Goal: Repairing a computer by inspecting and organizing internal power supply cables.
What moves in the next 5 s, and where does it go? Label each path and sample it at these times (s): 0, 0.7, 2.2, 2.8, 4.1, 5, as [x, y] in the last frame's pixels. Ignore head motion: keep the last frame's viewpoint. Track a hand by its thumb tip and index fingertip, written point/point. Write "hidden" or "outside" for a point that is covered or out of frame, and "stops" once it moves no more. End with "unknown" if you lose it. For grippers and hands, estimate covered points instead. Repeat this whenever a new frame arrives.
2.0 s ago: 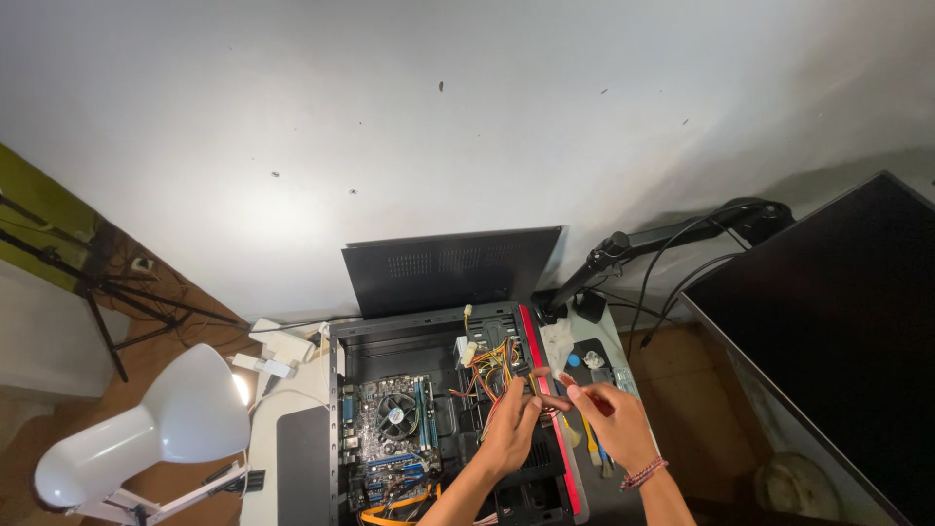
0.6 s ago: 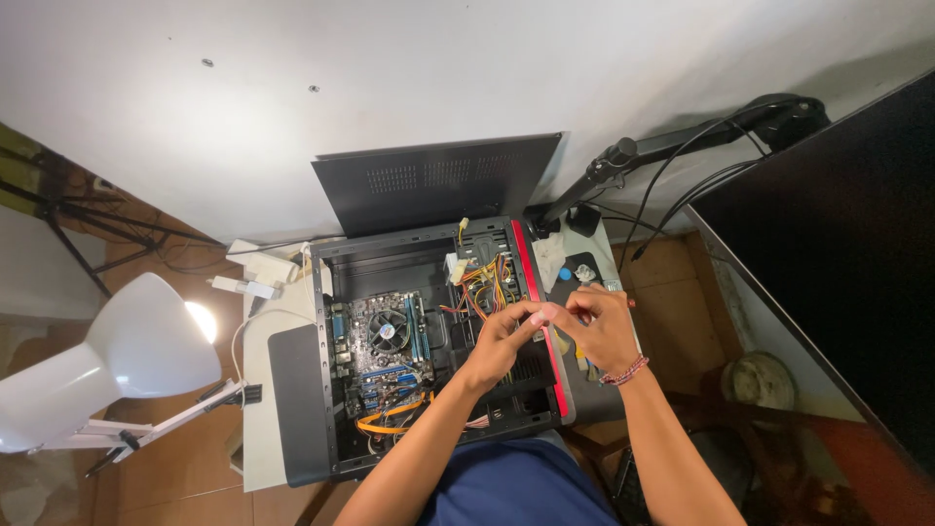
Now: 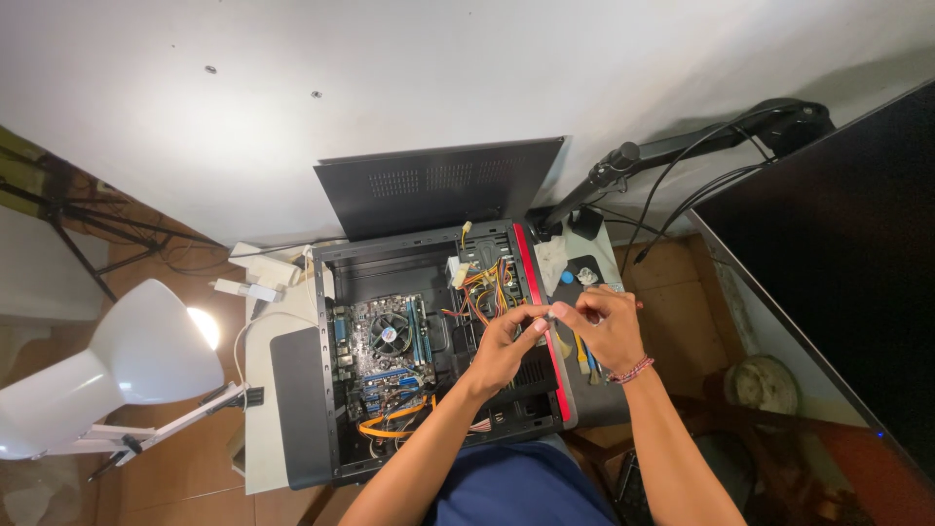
small red-handled brush: [599, 314] [595, 319] [602, 315] [604, 308] [608, 302] [650, 295]
left hand: [543, 323]/[554, 313] [535, 312]/[554, 314] [542, 320]/[547, 304] [519, 312]/[544, 294] [548, 326]/[552, 311] [561, 339]/[552, 322]
right hand: [556, 309]/[584, 324] [564, 312]/[576, 316] [561, 307]/[572, 311] [580, 295]/[595, 324] [558, 314]/[590, 321] [560, 324]/[599, 333]

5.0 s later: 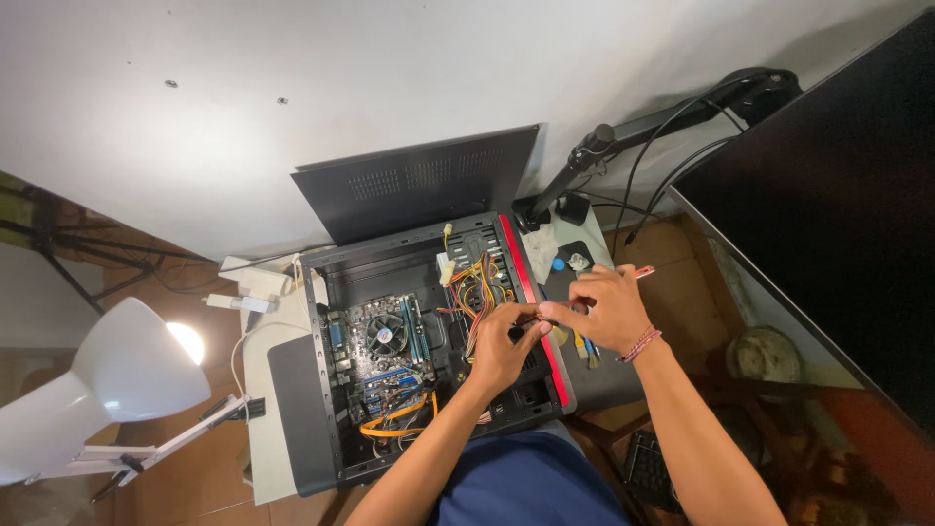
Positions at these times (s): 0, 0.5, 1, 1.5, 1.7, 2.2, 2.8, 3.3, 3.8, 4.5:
small red-handled brush: [631, 276] [604, 289] [533, 313] [522, 304] [520, 297] [534, 301] [545, 308] [563, 324] [563, 329] [541, 313]
multicolored power cable with black connector: [511, 314] [502, 301] [415, 273] [430, 291] stops
yellow-black power cable with white connector: [476, 272] [476, 272] [476, 272] [476, 272] [476, 272] [476, 272] [492, 354] [459, 394] [477, 409] [396, 368]
left hand: [548, 328]/[538, 312] [531, 310]/[532, 299] [385, 269]/[398, 253] [352, 317]/[357, 305] [433, 342]/[434, 325] [463, 349]/[449, 325] [461, 343]/[465, 337] [493, 357]/[496, 325] [503, 356]/[502, 346] [472, 330]/[475, 324]
right hand: [545, 313]/[585, 319] [572, 267]/[585, 299] [514, 331]/[521, 298] [511, 326]/[505, 293] [504, 301]/[503, 305] [524, 309]/[521, 294] [531, 302]/[519, 307] [530, 304]/[542, 281] [543, 320]/[548, 329] [547, 327]/[543, 308]

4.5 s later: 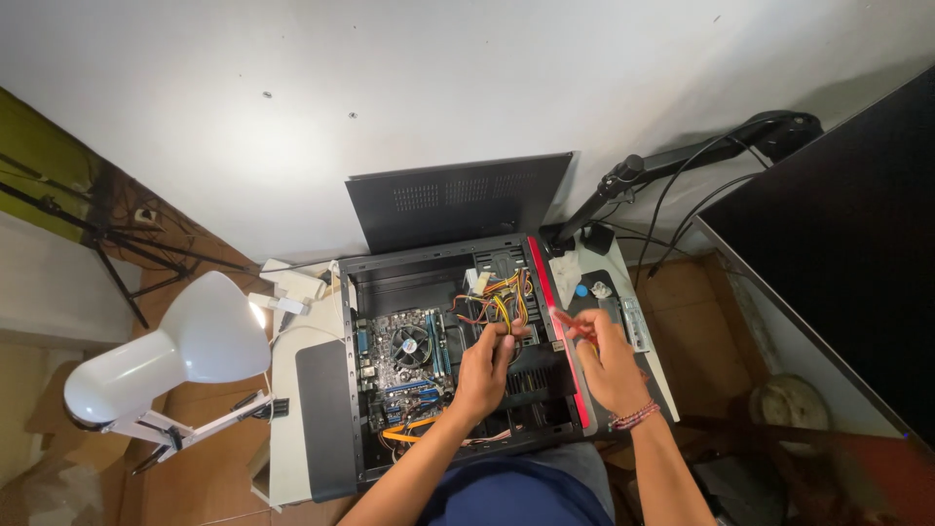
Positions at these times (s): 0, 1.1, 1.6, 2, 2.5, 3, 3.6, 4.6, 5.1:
small red-handled brush: [577, 326] [576, 349] [591, 343] [604, 339] [617, 343] [624, 344] [620, 338] [597, 333] [580, 325]
yellow-black power cable with white connector: [513, 319] [474, 311] [457, 319] [469, 315] [507, 295] [530, 292] [545, 281] [572, 288] [586, 298]
left hand: [509, 337]/[512, 332] [509, 337]/[523, 331] [511, 335]/[521, 335] [515, 340]/[523, 340] [513, 360]/[527, 325] [520, 353]/[530, 323] [519, 354]/[522, 306] [520, 358]/[526, 307] [524, 364]/[541, 345]
right hand: [583, 340]/[579, 321] [524, 364]/[530, 361] [509, 374]/[524, 367] [521, 356]/[538, 349] [534, 337]/[550, 336] [545, 328]/[558, 330] [540, 340]/[556, 338] [552, 330]/[563, 330] [556, 324]/[543, 327]

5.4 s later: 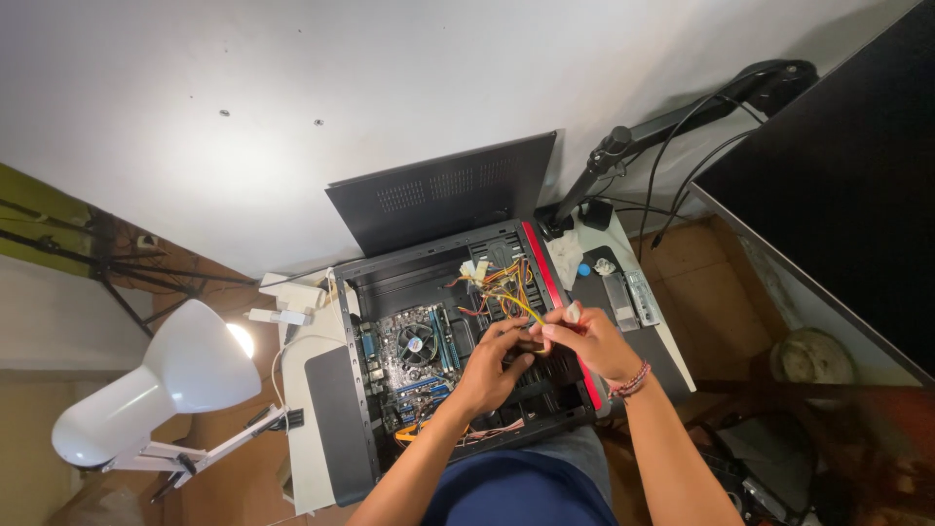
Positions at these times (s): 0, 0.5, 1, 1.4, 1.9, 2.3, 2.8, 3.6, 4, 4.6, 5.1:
small red-handled brush: [573, 317] [563, 324] [592, 325] [627, 332] [629, 317] [630, 320] [628, 323] [602, 316] [599, 311] [611, 317] [609, 304]
yellow-black power cable with white connector: [532, 313] [502, 315] [548, 315] [539, 318] [540, 320] [545, 323] [550, 325] [558, 326] [563, 303] [575, 295] [583, 300]
left hand: [530, 361]/[533, 338] [532, 368]/[526, 322] [544, 349]/[555, 336] [533, 342]/[541, 334] [535, 347]/[543, 338] [534, 346]/[543, 338] [535, 347]/[547, 338] [534, 347]/[550, 338] [538, 350]/[549, 341] [555, 327]/[554, 293] [564, 321]/[576, 302]
right hand: [548, 329]/[540, 336] [544, 325]/[539, 342] [568, 319]/[555, 317] [548, 321]/[551, 329] [546, 315]/[563, 326] [550, 312]/[571, 335] [553, 310]/[569, 341] [571, 308]/[568, 340] [563, 315]/[554, 312] [570, 316]/[565, 309] [614, 294]/[596, 307]

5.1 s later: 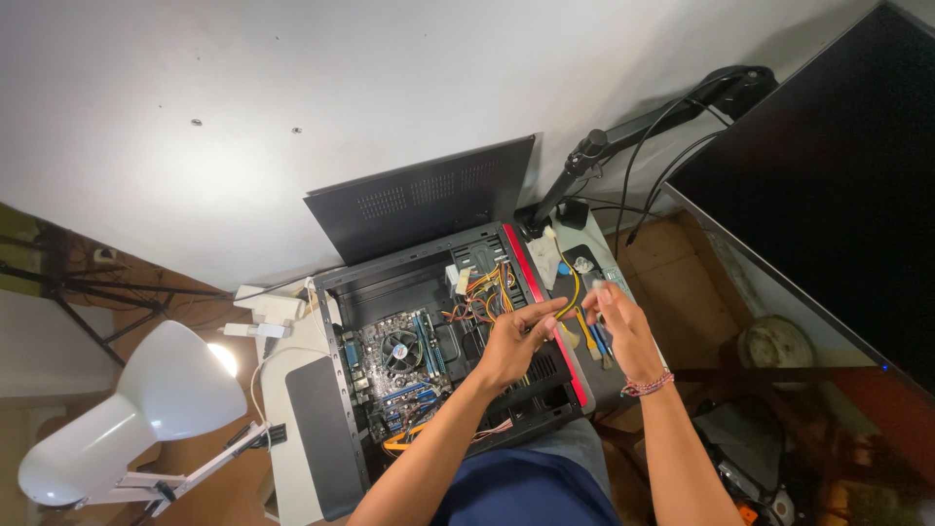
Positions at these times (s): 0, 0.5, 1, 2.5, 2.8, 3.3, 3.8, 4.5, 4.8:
small red-handled brush: [598, 302] [655, 313] [658, 305] [611, 295] [623, 311] [599, 317] [632, 324] [636, 317] [636, 311]
yellow-black power cable with white connector: [571, 300] [565, 302] [564, 303] [583, 308] [586, 325] [549, 323] stops
left hand: [554, 321]/[564, 301] [555, 327]/[561, 307] [556, 332]/[562, 302] [563, 337]/[578, 320] [567, 337]/[570, 314] [543, 315]/[558, 320] [552, 322]/[563, 311] [552, 329]/[560, 309] [552, 330]/[561, 310]
right hand: [602, 293]/[585, 306] [567, 306]/[590, 322] [562, 305]/[590, 315] [589, 292]/[576, 293] [599, 309]/[586, 306] [573, 315]/[570, 306] [556, 315]/[561, 324] [565, 305]/[574, 311] [566, 308]/[572, 310]

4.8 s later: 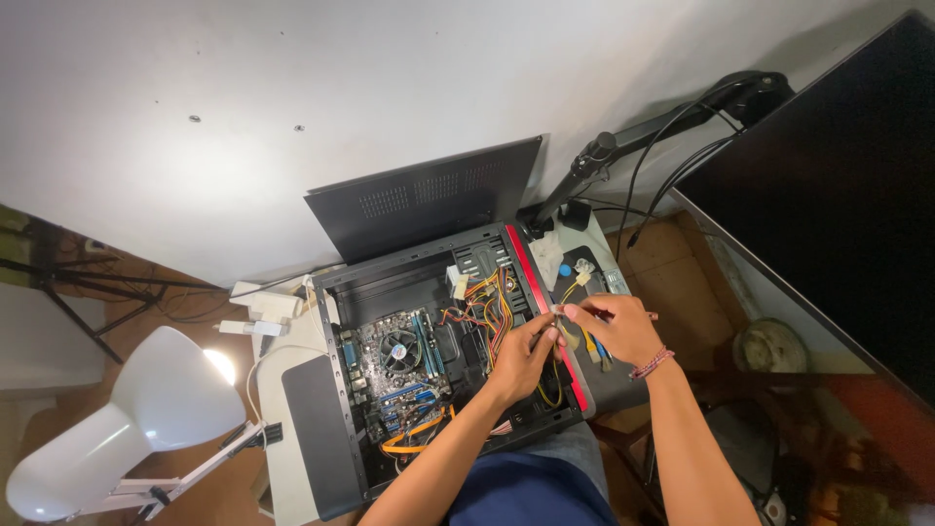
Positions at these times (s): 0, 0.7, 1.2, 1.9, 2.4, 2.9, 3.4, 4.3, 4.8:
small red-handled brush: [640, 316] [651, 309] [650, 314] [564, 321] [552, 326] [568, 348] [555, 335] [555, 343] [575, 331]
yellow-black power cable with white connector: [555, 320] [557, 316] [556, 313] [544, 338] [474, 348] [489, 350] [482, 344] [530, 376] [538, 375]
left hand: [555, 333]/[564, 313] [554, 327]/[564, 306] [553, 328]/[562, 307] [537, 321]/[550, 306] [451, 330]/[461, 337] [478, 335]/[489, 333] [471, 330]/[481, 324] [518, 322]/[521, 312] [527, 332]/[524, 301]
right hand: [570, 312]/[575, 314] [576, 288]/[582, 295] [587, 277]/[588, 284] [546, 349]/[559, 321] [521, 366]/[538, 320] [530, 363]/[551, 338] [530, 345]/[550, 321] [531, 338]/[526, 335] [536, 311]/[540, 327]

